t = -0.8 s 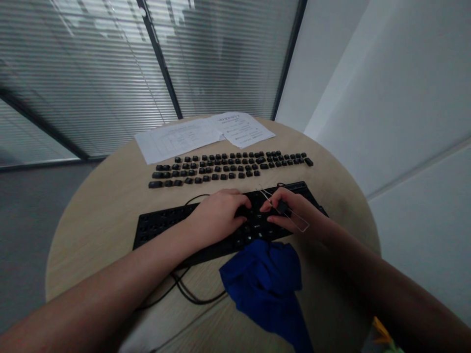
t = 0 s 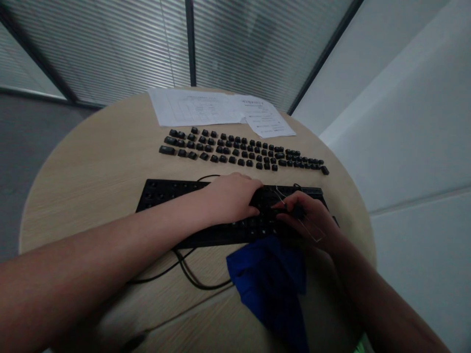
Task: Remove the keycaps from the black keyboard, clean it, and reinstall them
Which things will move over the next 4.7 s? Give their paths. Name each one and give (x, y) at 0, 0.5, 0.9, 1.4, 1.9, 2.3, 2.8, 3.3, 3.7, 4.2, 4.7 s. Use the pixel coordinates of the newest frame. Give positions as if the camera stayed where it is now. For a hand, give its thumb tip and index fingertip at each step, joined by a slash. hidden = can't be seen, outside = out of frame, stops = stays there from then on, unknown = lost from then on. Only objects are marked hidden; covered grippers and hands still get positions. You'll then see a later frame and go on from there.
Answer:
wire keycap puller: (297, 211) (298, 208) (300, 206) (298, 204) (300, 206) (298, 201) (298, 201) (317, 195) (317, 206) (308, 211) (306, 210)
wide black keycap: hidden hidden hidden hidden (270, 206) (275, 204) (276, 203) (293, 192) (293, 205) (286, 208) (288, 206)
left hand: (256, 212)/(259, 192) (255, 212)/(260, 192) (255, 211)/(261, 192) (254, 211)/(260, 190) (254, 209)/(257, 191) (260, 218)/(262, 224) (273, 221)/(270, 220) (275, 220)/(272, 219) (270, 216)/(271, 218) (259, 213)/(274, 219) (260, 213)/(276, 217)
right hand: (277, 216)/(289, 213) (278, 215)/(291, 210) (280, 212)/(292, 208) (278, 210)/(289, 206) (279, 214)/(290, 209) (279, 210)/(287, 204) (281, 208)/(287, 202) (295, 198)/(305, 193) (300, 212)/(302, 205) (294, 213)/(299, 216) (295, 209)/(297, 213)

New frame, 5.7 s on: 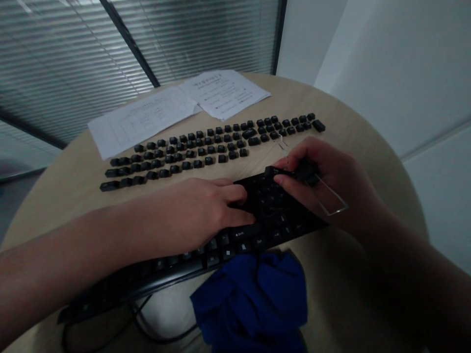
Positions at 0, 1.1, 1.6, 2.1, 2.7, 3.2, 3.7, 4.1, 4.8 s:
wire keycap puller: (308, 174) (306, 159) (267, 140) (270, 139) (312, 191) (331, 186) (325, 183) (328, 190) (344, 188)
wide black keycap: (272, 174) (277, 159) (257, 149) (252, 150) stops
left hand: (228, 218)/(255, 226) (211, 264)/(229, 224) (201, 270)/(220, 223) (202, 268)/(219, 223) (204, 266)/(220, 220) (203, 258)/(216, 220) (208, 253)/(219, 219) (209, 253)/(220, 217) (205, 256)/(218, 217)
right hand: (280, 181)/(287, 176) (280, 164)/(288, 159) (262, 152)/(261, 150) (262, 151)/(262, 149) (320, 166)/(306, 181) (341, 171)/(328, 181) (323, 165)/(321, 181) (307, 190)/(312, 202) (352, 160)/(344, 181)

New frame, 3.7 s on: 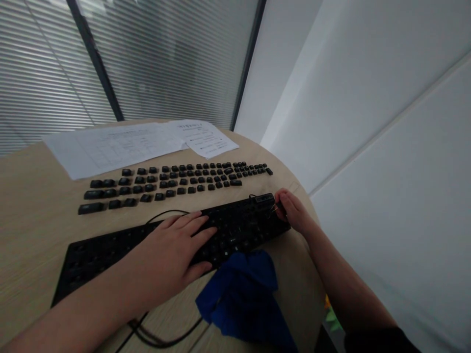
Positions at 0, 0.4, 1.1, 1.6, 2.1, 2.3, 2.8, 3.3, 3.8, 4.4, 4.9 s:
wire keycap puller: (280, 203) (282, 207) (289, 205) (265, 263) (259, 245) (251, 250) (262, 182) (261, 182) (279, 173) (293, 202) (286, 204)
small black keycap: hidden hidden (274, 213) (226, 247) (220, 244) (224, 245) (246, 182) stops
left hand: (209, 262)/(215, 233) (208, 262)/(216, 232) (206, 265)/(214, 232) (230, 250)/(231, 242) (227, 250)/(226, 232) (228, 252)/(219, 241) (214, 243)/(204, 252) (211, 245)/(201, 256) (208, 246)/(198, 257) (212, 253)/(214, 238) (216, 260)/(224, 232)
right hand: (279, 193)/(278, 203) (272, 208)/(275, 216) (290, 191)/(288, 202) (255, 274)/(250, 280) (250, 236)/(237, 236) (231, 255)/(223, 248) (248, 183)/(247, 180) (245, 184)/(243, 181) (272, 161)/(264, 169) (289, 194)/(287, 201) (278, 192)/(282, 203)

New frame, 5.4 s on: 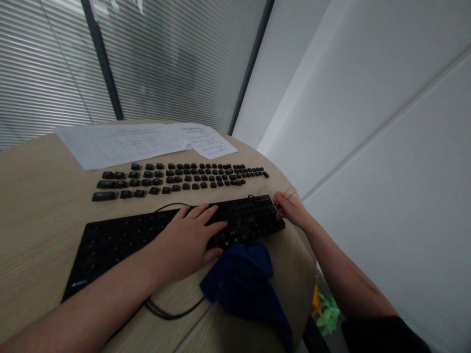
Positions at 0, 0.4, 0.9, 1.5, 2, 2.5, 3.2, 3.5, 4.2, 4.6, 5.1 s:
wire keycap puller: (280, 204) (284, 205) (282, 202) (280, 205) (287, 205) (266, 233) (258, 242) (274, 224) (250, 239) (266, 184) (262, 182)
small black keycap: hidden hidden hidden hidden (274, 211) (237, 220) (229, 223) (224, 222) (231, 225) (253, 181) (247, 181)
left hand: (218, 248)/(226, 225) (219, 248)/(226, 225) (220, 247)/(226, 225) (220, 248)/(226, 225) (219, 248)/(225, 225) (238, 228)/(235, 224) (235, 227)/(229, 227) (230, 228)/(225, 226) (238, 232)/(232, 231) (220, 231)/(222, 231) (216, 232)/(220, 236)
right hand: (272, 196)/(278, 205) (280, 195)/(282, 206) (276, 190)/(280, 201) (271, 201)/(277, 210) (289, 191)/(288, 203) (265, 238)/(264, 248) (253, 247)/(247, 246) (266, 224)/(259, 233) (234, 232)/(229, 225) (254, 183)/(251, 180) (249, 183)/(245, 178)

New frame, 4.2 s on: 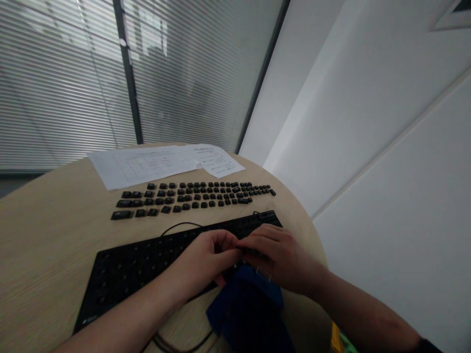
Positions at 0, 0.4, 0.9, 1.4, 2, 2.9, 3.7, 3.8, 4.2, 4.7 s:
wire keycap puller: (259, 263) (275, 202) (270, 199) (310, 208) (298, 219) (291, 218) (299, 221) (301, 222) (294, 243) (291, 268)
small black keycap: (240, 247) (261, 198) (255, 199) stops
small black keycap: hidden hidden hidden hidden hidden hidden hidden (284, 226) (267, 232) (246, 245)
left hand: (247, 254)/(241, 253) (229, 252)/(231, 252) (225, 253)/(229, 257) (222, 238)/(209, 260) (224, 263)/(227, 235) (222, 275)/(228, 235) (220, 276)/(228, 235) (219, 277)/(227, 236) (245, 254)/(241, 228) (248, 251)/(245, 246)
right hand: (243, 254)/(238, 247) (262, 201)/(259, 197) (257, 200)/(253, 196) (320, 192)/(298, 200) (294, 215)/(296, 221) (281, 214)/(288, 222) (297, 214)/(298, 223) (299, 212)/(299, 221) (285, 240)/(282, 248) (281, 269)/(274, 274)

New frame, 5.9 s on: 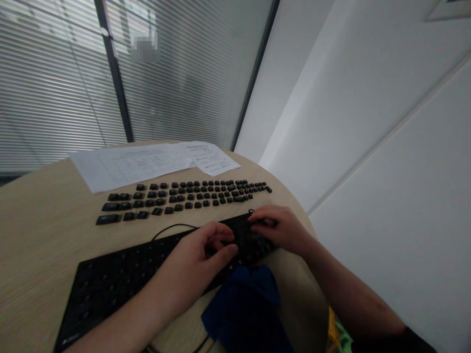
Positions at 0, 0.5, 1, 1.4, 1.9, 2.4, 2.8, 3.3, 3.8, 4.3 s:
wire keycap puller: (269, 223) (270, 197) (269, 197) (270, 196) (286, 184) (305, 197) (284, 199) (116, 297) (123, 309) (110, 332)
small black keycap: (249, 224) (255, 196) (255, 195) (255, 195) (258, 200) stops
left hand: (234, 245)/(232, 240) (204, 248)/(206, 238) (202, 254)/(206, 245) (203, 255)/(205, 246) (205, 257)/(207, 248) (206, 246)/(206, 227) (149, 229)/(150, 228) (61, 321)/(79, 316) outside/(97, 344) outside/(98, 349)
right hand: (253, 226)/(248, 221) (258, 198)/(255, 196) (256, 197)/(253, 195) (257, 198)/(253, 194) (281, 177)/(273, 180) (317, 180)/(295, 191) (275, 204)/(270, 199) (82, 315)/(103, 307) (87, 338)/(109, 330) outside

